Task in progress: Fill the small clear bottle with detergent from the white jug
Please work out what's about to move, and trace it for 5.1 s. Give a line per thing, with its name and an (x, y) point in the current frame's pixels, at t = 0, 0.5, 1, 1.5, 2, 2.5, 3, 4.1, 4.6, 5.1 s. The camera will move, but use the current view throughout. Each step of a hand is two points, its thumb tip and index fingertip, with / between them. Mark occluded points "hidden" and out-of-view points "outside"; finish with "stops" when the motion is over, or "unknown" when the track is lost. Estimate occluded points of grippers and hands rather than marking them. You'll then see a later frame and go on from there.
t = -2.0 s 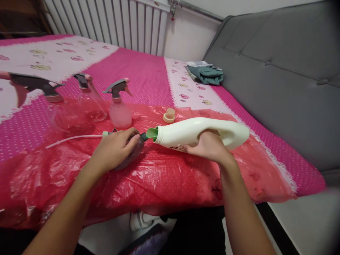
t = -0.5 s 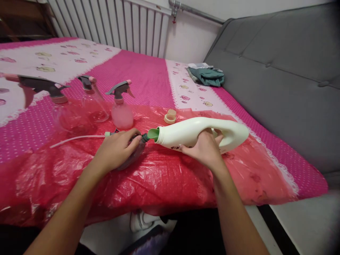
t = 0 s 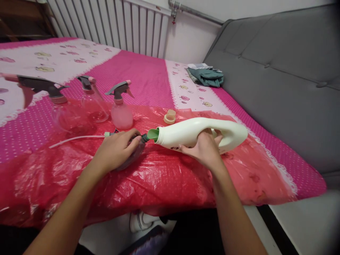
right hand: (181, 145)/(190, 129) (181, 145)/(189, 132) (181, 145)/(189, 131) (182, 145)/(190, 132) (182, 145)/(190, 132) (182, 145)/(190, 133) (184, 145)/(190, 132) (187, 145)/(190, 137) (190, 146)/(191, 138) (193, 147)/(193, 140)

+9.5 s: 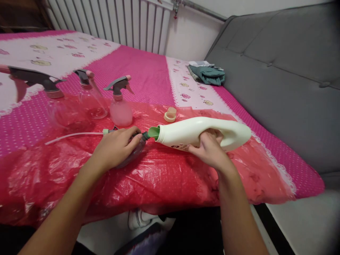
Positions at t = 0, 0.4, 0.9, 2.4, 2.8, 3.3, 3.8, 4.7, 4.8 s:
right hand: (189, 144)/(191, 135) (191, 146)/(193, 136) (191, 144)/(194, 138) (193, 146)/(193, 138) (196, 145)/(197, 140) (195, 145)/(196, 139) (196, 145)/(200, 143) (200, 146)/(197, 140) (202, 147)/(198, 140)

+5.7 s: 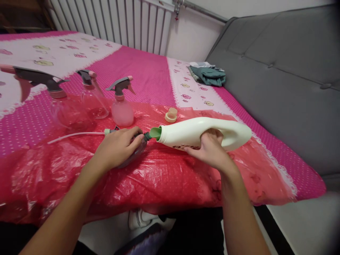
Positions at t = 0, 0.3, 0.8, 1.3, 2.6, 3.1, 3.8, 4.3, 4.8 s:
left hand: (143, 135)/(140, 138) (142, 135)/(139, 139) (142, 135)/(139, 139) (142, 135)/(140, 138) (142, 135)/(139, 138) (143, 136)/(141, 139) (146, 141)/(142, 140) stops
right hand: (185, 146)/(192, 132) (179, 144)/(194, 126) (183, 145)/(193, 130) (182, 145)/(192, 131) (179, 142)/(195, 127) (188, 131)/(194, 130) (187, 130)/(196, 132) (181, 143)/(194, 122) (192, 125)/(194, 129)

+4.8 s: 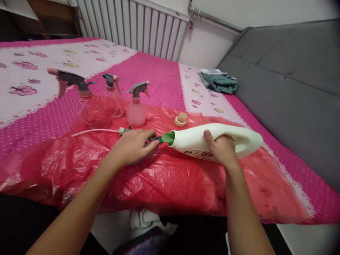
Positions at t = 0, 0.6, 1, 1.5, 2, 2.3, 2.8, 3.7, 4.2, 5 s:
left hand: (158, 141)/(154, 140) (159, 141)/(154, 140) (158, 141)/(154, 139) (158, 141)/(154, 140) (158, 141)/(154, 140) (158, 141)/(154, 139) (158, 142)/(161, 136) (159, 143)/(162, 136) (159, 143)/(159, 137) (159, 143)/(158, 139)

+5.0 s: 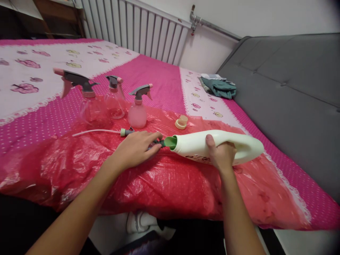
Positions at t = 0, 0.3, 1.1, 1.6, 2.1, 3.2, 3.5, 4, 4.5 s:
white detergent jug with green spout: (214, 146) (214, 146) (214, 146) (214, 146) (214, 146) (216, 148) (216, 149) (219, 153) (220, 155)
left hand: (160, 145)/(159, 141) (161, 145)/(160, 141) (160, 145)/(160, 141) (159, 145)/(157, 142) (160, 145)/(157, 143) (161, 146)/(160, 143) (161, 146)/(160, 144) (161, 148)/(158, 148) (161, 149)/(157, 150)
right hand: (207, 134)/(209, 139) (207, 134)/(209, 138) (207, 134)/(209, 138) (207, 134)/(209, 138) (207, 135)/(208, 138) (207, 137)/(210, 139) (204, 139)/(209, 142) (208, 140)/(215, 143) (208, 145)/(215, 140)

